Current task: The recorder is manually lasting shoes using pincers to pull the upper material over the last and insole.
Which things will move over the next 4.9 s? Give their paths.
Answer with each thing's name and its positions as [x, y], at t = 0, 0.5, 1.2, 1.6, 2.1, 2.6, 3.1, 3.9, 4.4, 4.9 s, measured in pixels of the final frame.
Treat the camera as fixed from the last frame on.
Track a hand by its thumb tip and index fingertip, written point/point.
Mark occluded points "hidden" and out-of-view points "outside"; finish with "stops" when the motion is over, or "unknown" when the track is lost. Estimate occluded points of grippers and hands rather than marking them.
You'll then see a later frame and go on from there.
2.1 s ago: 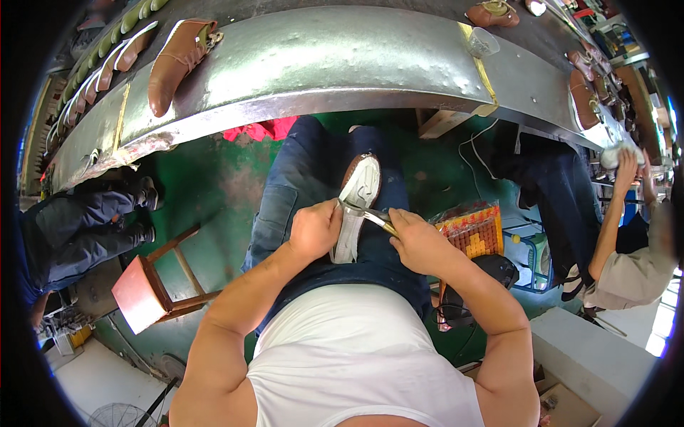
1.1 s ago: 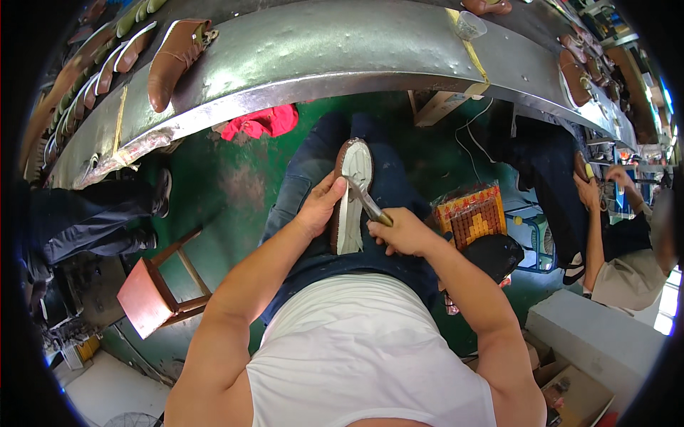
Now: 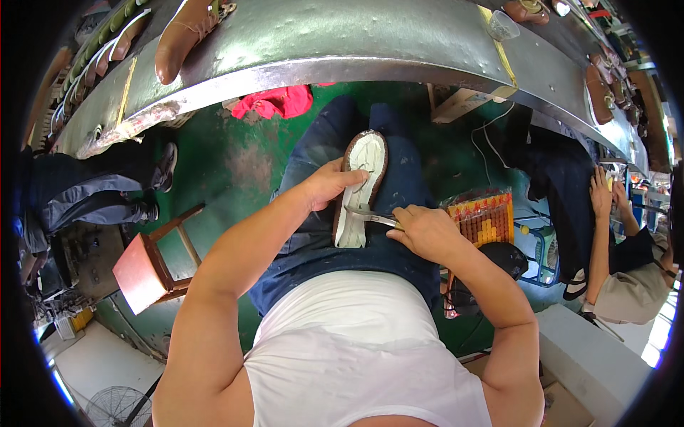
metal lasting pincers: [374, 218] [379, 240] [386, 175] [410, 180] [404, 175] [402, 174] [418, 172] [377, 188] [361, 180] [383, 153]
brown shoe on last: [359, 189] [367, 185] [360, 181] outside outside stops
brown shoe on last: [186, 35] [186, 35] [186, 35] [186, 35] [186, 35] [171, 37] [360, 186] [339, 186] [331, 192] [339, 188]
left hand: [369, 174]/[371, 166] [366, 194]/[356, 162] [360, 216]/[346, 180] outside outside [138, 82]/[163, 61] [354, 212]/[329, 182] [334, 157]/[340, 126] [324, 160]/[330, 133] [334, 154]/[336, 128]
right hand: [396, 232]/[401, 218] [395, 255]/[410, 247] [398, 192]/[403, 206] [416, 190]/[404, 203] [411, 184]/[398, 197] [408, 180]/[397, 196] [426, 176]/[408, 189] [378, 220]/[370, 213] [363, 205]/[367, 199] [378, 188]/[378, 189]

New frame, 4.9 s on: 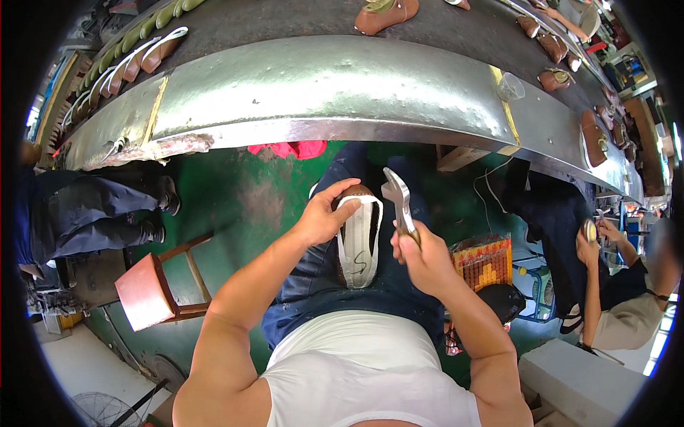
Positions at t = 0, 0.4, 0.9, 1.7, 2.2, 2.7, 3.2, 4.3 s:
metal lasting pincers: [402, 207] [393, 211] [410, 248] [390, 241] [404, 228] [405, 219] [440, 228] [401, 238]
brown shoe on last: [358, 236] [365, 232] [381, 230] [385, 232] [387, 226] [384, 227] [381, 210] [375, 240]
left hand: [356, 205]/[358, 181] [349, 245]/[352, 209] [366, 261]/[365, 224] [365, 236]/[370, 220] [362, 217]/[367, 211] [382, 250]/[387, 214] [354, 237]/[352, 189] [364, 212]/[376, 211]
right hand: [397, 239]/[395, 239] [377, 241]/[391, 232] [421, 270]/[420, 257] [420, 254]/[419, 247] [418, 244]/[419, 233] [409, 227]/[416, 227] [431, 247]/[425, 243] [414, 253]/[421, 251]

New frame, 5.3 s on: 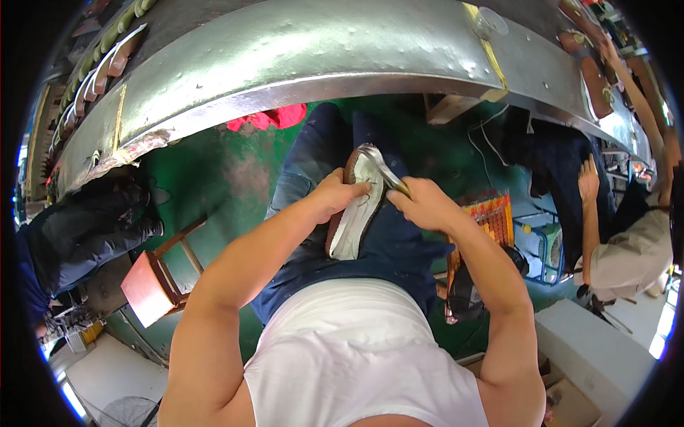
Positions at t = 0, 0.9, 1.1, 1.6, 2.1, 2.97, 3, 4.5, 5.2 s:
metal lasting pincers: [388, 174] [386, 238] [379, 249] [402, 218] [443, 103] [429, 62] [432, 62] [361, 138] [390, 199]
brown shoe on last: [355, 203] [361, 204] [362, 198] [363, 200] [329, 96] outside stops
brown shoe on last: hidden hidden hidden outside outside outside outside [310, 134] [355, 195]
left hand: [369, 185]/[359, 178] [365, 212]/[355, 175] [366, 206]/[347, 169] [363, 242]/[335, 197] [280, 123]/[322, 94] outside outside [259, 96]/[262, 82] [349, 176]/[340, 132]
right hand: [391, 195]/[402, 200] [404, 251]/[410, 245] [409, 259]/[410, 252] [413, 242]/[413, 246] [449, 127]/[470, 106] [451, 83]/[467, 61] [450, 83]/[466, 60] [347, 187]/[352, 161] [401, 227]/[390, 228]

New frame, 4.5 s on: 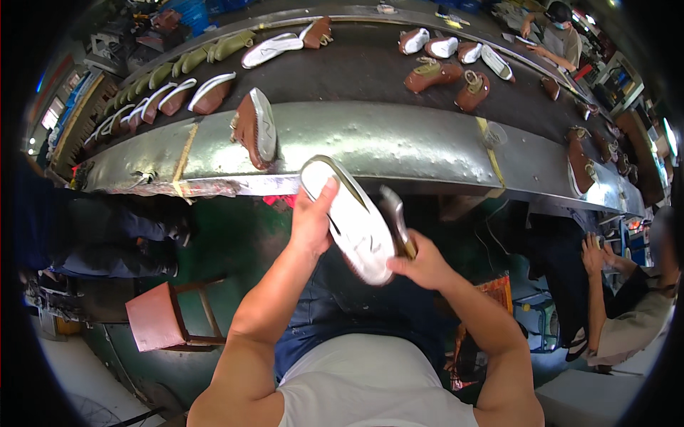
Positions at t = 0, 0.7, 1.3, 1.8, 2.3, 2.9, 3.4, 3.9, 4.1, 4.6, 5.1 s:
metal lasting pincers: [400, 224] [417, 271] [410, 264] [409, 261] [417, 243] [423, 262] [397, 289] [404, 268] [408, 266] [403, 255] [413, 265]
brown shoe on last: [347, 220] [379, 275] [377, 278] [377, 278] [374, 275] [385, 272] [390, 275] [389, 267] [391, 267] [387, 269] [385, 265]
left hand: [336, 181]/[331, 170] [387, 252]/[381, 219] [381, 246]/[388, 226] [385, 238]/[388, 225] [371, 262]/[370, 250] [375, 301]/[378, 266] [374, 283]/[381, 272] [369, 267]/[368, 254] [381, 277]/[381, 253] [382, 290]/[384, 262] [375, 300]/[366, 263]
right hand: [388, 259]/[391, 241] [425, 291]/[415, 294] [411, 283]/[412, 288] [419, 284]/[423, 281] [394, 267]/[411, 265] [419, 284]/[422, 283] [422, 299]/[422, 289] [421, 286]/[420, 264] [420, 282]/[420, 270] [407, 263]/[418, 267] [417, 280]/[419, 289]

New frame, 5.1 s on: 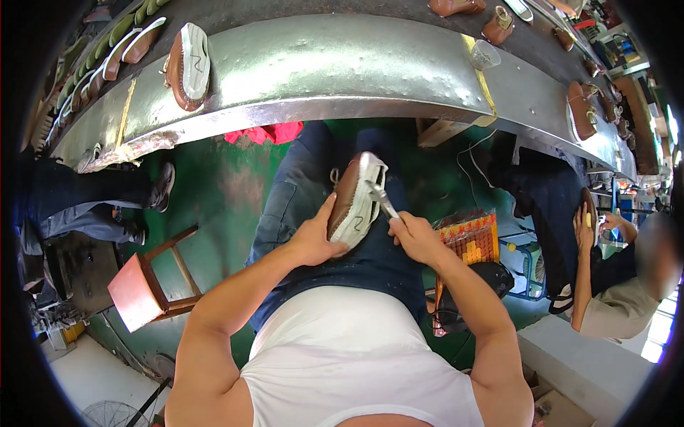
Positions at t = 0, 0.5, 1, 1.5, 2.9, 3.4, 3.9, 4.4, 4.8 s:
metal lasting pincers: [386, 203] [404, 210] [373, 216] [363, 212] [390, 214] [378, 247] [377, 257] [396, 210] [387, 209]
brown shoe on last: [356, 201] [352, 212] [356, 207] [348, 212] [350, 212] [358, 214] [359, 208] [348, 211] outside
left hand: [343, 244]/[332, 201] [355, 190]/[348, 173] [345, 214]/[344, 207] [326, 190]/[351, 190] [358, 195]/[357, 192] [360, 210]/[356, 191] [356, 236]/[334, 199] [344, 239]/[340, 203] outside
right hand: [391, 221]/[394, 229] [403, 238]/[401, 228] [389, 232]/[391, 204] [375, 229]/[385, 228] [397, 237]/[409, 240] [388, 263]/[395, 258] [390, 268]/[402, 268] [396, 223]/[395, 232] [391, 217]/[385, 230]

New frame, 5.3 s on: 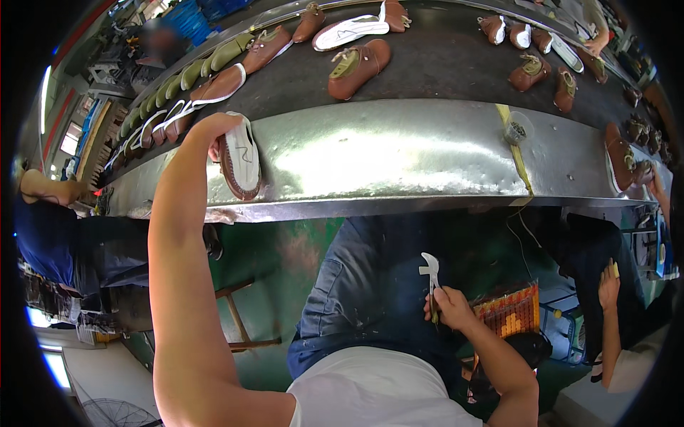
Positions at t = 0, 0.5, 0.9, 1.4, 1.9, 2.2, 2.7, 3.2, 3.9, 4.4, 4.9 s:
metal lasting pincers: [433, 281] [429, 287] [405, 299] [400, 278] [418, 278] [423, 273] hidden hidden [443, 278] [407, 301] [415, 278]
brown shoe on last: [239, 156] [356, 292] [372, 297] [371, 291] [377, 290] [377, 288] [405, 295] [399, 297] [400, 288] [401, 294] [399, 284]
left hand: [247, 118]/[241, 133] [359, 280]/[352, 234] [371, 275]/[368, 242] [369, 264]/[377, 240] [379, 256]/[383, 236] [370, 288]/[378, 247] [382, 326]/[375, 291] [343, 275]/[348, 275] [393, 310]/[387, 274] [383, 293]/[390, 277] [379, 274]/[383, 263]
right hand: [436, 289]/[427, 301] [426, 315]/[423, 308] [406, 325]/[402, 319] [403, 293]/[410, 287] [420, 308]/[423, 307] [400, 301]/[418, 290] [411, 310]/[403, 293] [414, 303]/[406, 289] [437, 301]/[440, 297] [435, 314]/[435, 306] [432, 298]/[432, 280]

